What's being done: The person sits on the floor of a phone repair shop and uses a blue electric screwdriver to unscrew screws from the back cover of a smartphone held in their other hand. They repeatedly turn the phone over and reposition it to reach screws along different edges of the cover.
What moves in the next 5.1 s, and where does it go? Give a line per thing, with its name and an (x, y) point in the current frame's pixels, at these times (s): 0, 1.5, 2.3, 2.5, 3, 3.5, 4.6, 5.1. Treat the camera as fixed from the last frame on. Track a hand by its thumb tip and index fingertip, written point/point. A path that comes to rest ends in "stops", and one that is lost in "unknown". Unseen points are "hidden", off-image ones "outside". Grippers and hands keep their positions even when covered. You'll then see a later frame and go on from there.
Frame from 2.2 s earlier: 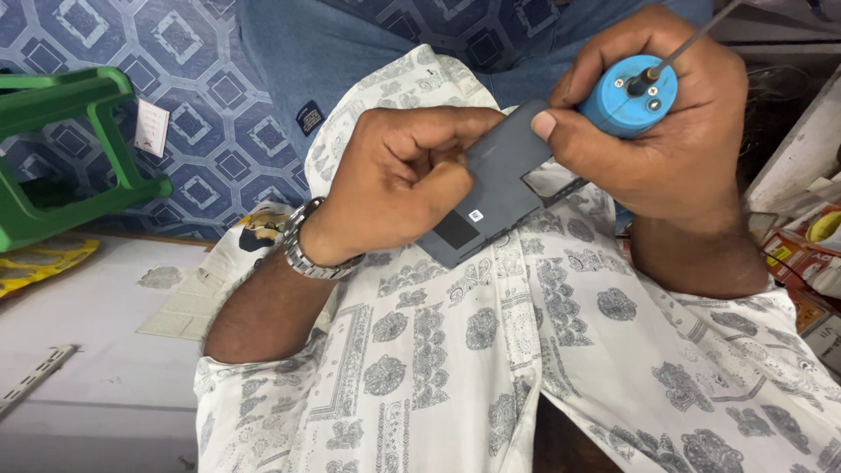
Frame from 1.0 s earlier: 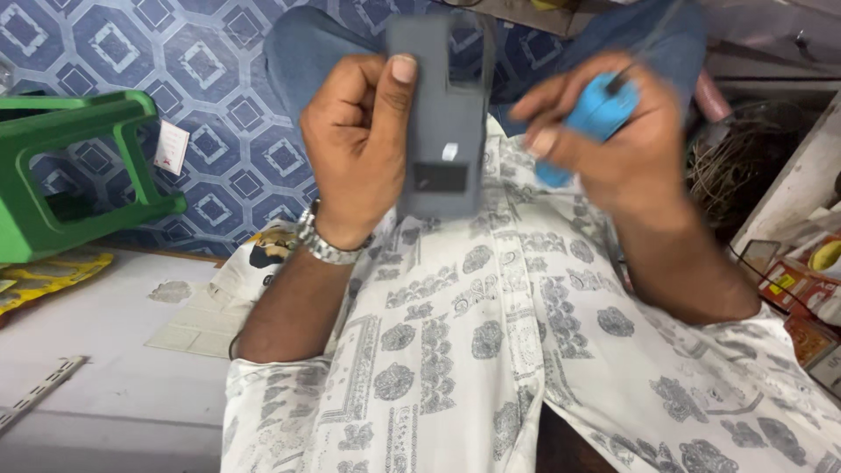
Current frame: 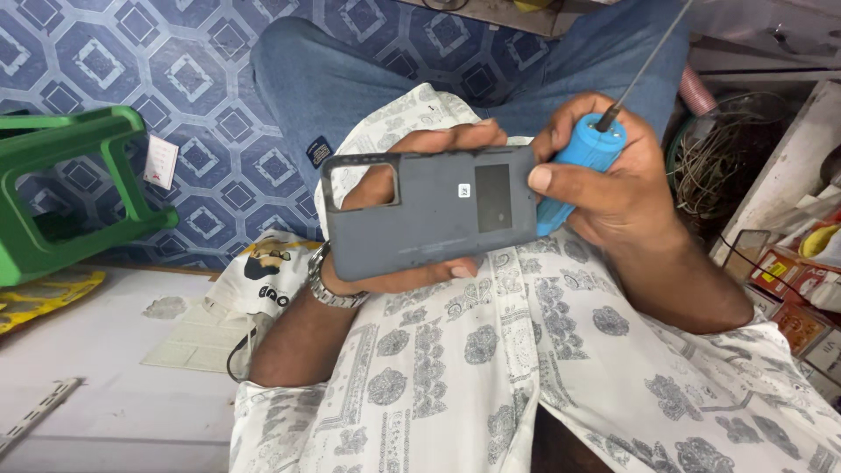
dark gray phone back cover: (434, 210) (322, 113) (302, 132) (307, 137) (318, 142) (317, 138) (327, 138) (333, 139)
blue electric screwdriver: (585, 160) (511, 222) (503, 230) (502, 230) (500, 232) (499, 232) (494, 231) (491, 231)
left hand: (478, 276)/(454, 136) (175, 177)/(340, 52) (164, 220)/(333, 58) (168, 220)/(339, 65) (183, 222)/(315, 27) (185, 218)/(312, 16) (189, 211)/(338, 26) (201, 206)/(360, 47)
right hand: (543, 177)/(561, 141) (501, 245)/(488, 183) (494, 257)/(483, 197) (492, 258)/(482, 195) (489, 256)/(478, 196) (490, 257)/(479, 197) (484, 256)/(472, 194) (483, 256)/(471, 200)

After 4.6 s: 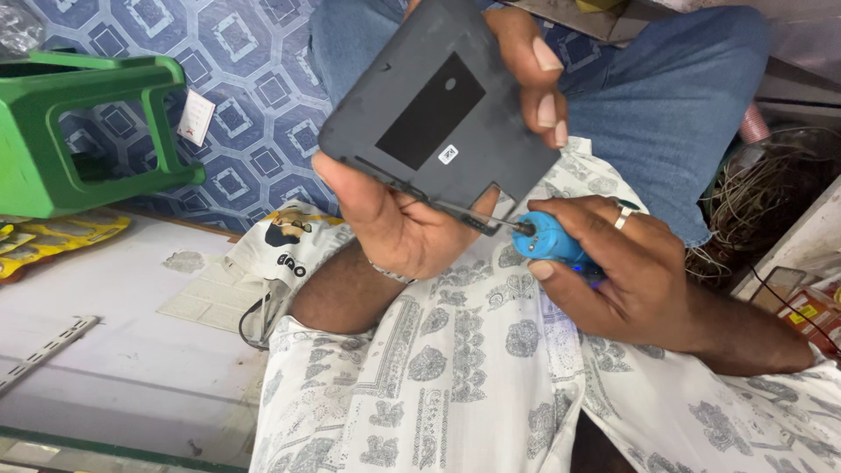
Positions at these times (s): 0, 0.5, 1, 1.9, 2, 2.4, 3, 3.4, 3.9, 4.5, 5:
dark gray phone back cover: (443, 129) (449, 131) (459, 121) (445, 124) (448, 125) (447, 127) (456, 128) (459, 126) (464, 123) (467, 124) (480, 131)
left hand: (302, 175)/(478, 27) (309, 172)/(500, 52) (307, 166)/(521, 62) (291, 176)/(504, 193) (291, 177)/(510, 172) (287, 181)/(514, 143) (307, 183)/(518, 59) (314, 176)/(530, 52) (318, 181)/(518, 16) (333, 189)/(532, 49) (348, 195)/(554, 50)

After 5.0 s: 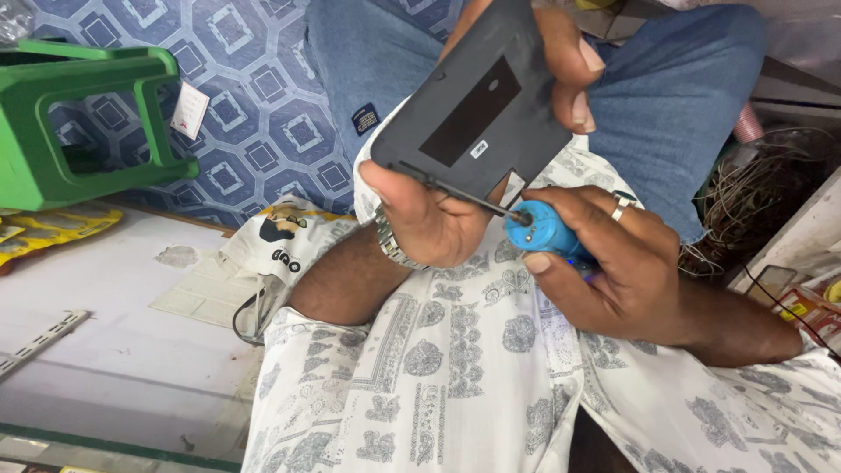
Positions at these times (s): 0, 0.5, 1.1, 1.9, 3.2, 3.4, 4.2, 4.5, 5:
dark gray phone back cover: (476, 124) (455, 111) (457, 105) (479, 119) (488, 123) (492, 125) (401, 109) (362, 107) (378, 113)
left hand: (343, 188)/(551, 40) (318, 176)/(515, 35) (319, 172)/(524, 29) (333, 175)/(558, 48) (357, 183)/outside (360, 179)/outside (220, 156)/(489, 115) (179, 187)/(440, 150) (196, 203)/(467, 161)

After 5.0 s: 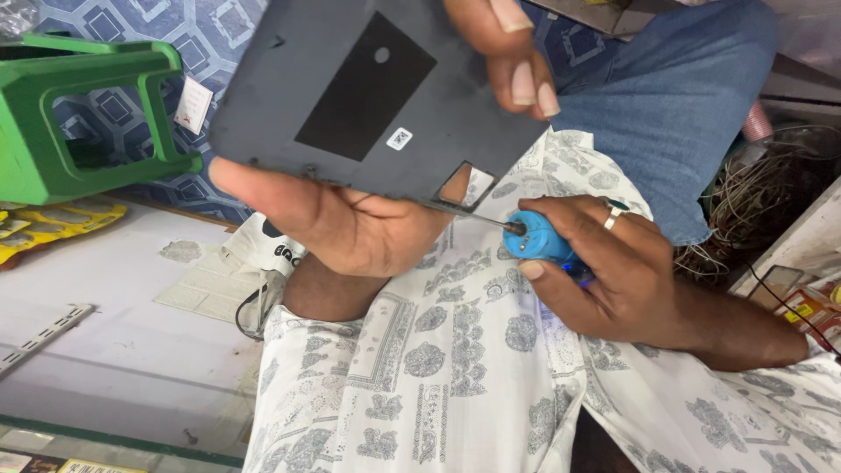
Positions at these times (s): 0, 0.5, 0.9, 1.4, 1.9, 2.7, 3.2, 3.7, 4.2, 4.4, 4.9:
dark gray phone back cover: (384, 108) (462, 112) (572, 136) (585, 124) (585, 124) (569, 158) (555, 176) (548, 175) (551, 171) stops
blue electric screwdriver: (540, 239) (644, 222) (670, 171) (670, 171) (652, 184) (668, 158) (656, 172) (640, 192) (640, 188) (642, 189) (651, 186)
left hand: (195, 196)/(475, 159) (324, 82)/(525, 93) (493, 127)/(543, 113) (510, 174)/(527, 137) (514, 146)/(526, 128) (518, 125)/(518, 136) (495, 94)/(485, 123) (506, 123)/(533, 100) (511, 126)/(537, 96) (512, 118)/(538, 105) (505, 157)/(535, 89)
right hand: (526, 261)/(527, 202) (571, 231)/(613, 182) (585, 183)/(647, 142) (595, 168)/(658, 142) (580, 177)/(643, 151) (590, 155)/(659, 77) (577, 174)/(636, 104) (567, 180)/(631, 113) (566, 178)/(629, 113) (568, 182)/(629, 116) (573, 179)/(636, 115)

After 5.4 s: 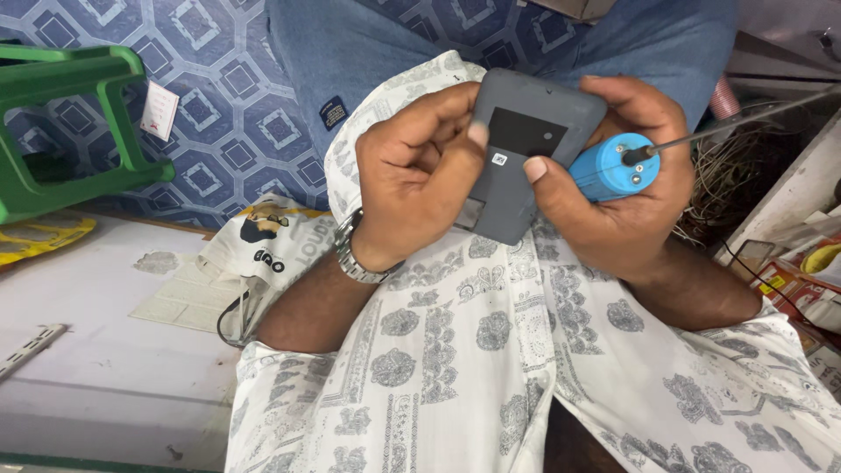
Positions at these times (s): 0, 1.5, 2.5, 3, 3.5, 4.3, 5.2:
dark gray phone back cover: (520, 156) (520, 159) (514, 165) (512, 163) (522, 147) (544, 118) (503, 171)
blue electric screwdriver: (616, 168) (616, 166) (606, 165) (587, 158) (609, 129) (638, 119) (594, 136)
left hand: (472, 137)/(487, 94) (462, 156)/(484, 97) (471, 125)/(473, 121) (454, 132)/(458, 118) (480, 122)/(488, 129) (491, 141)/(502, 129) (455, 132)/(475, 104)
right hand: (538, 164)/(598, 86) (540, 165)/(593, 93) (535, 170)/(580, 104) (531, 156)/(571, 88) (551, 123)/(603, 60) (582, 104)/(640, 52) (546, 147)/(558, 96)

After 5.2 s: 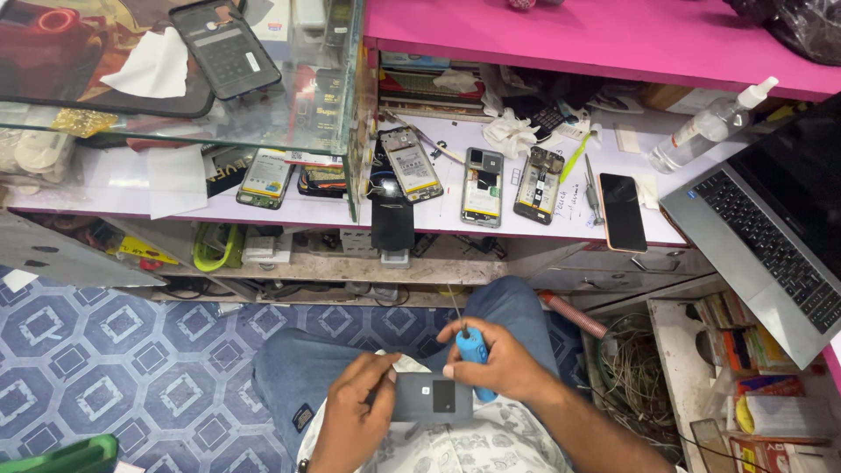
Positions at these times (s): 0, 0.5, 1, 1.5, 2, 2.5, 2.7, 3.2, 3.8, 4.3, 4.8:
dark gray phone back cover: (428, 397) (403, 380) (359, 386) (377, 362) (373, 365) (377, 362) (376, 362) (375, 360) (375, 364) (376, 365) (402, 386)
blue electric screwdriver: (474, 356) (473, 364) (454, 386) (476, 380) (467, 385) stops
left hand: (388, 380)/(395, 359) (328, 375)/(339, 325) (305, 375)/(320, 320) (349, 384)/(346, 313) (358, 401)/(357, 323) (361, 407)/(361, 326) (362, 405)/(362, 325) (354, 399)/(361, 324) (360, 409)/(361, 329) (362, 414)/(364, 333) (374, 405)/(376, 342)
right hand: (449, 372)/(444, 342) (449, 367)/(447, 341) (449, 368)/(433, 356) (476, 392)/(457, 365) (464, 401)/(450, 365) (462, 401)/(450, 366) (461, 400)/(449, 364) (465, 400)/(451, 365) (462, 402)/(448, 366) (462, 401)/(448, 365) (458, 407)/(447, 366)

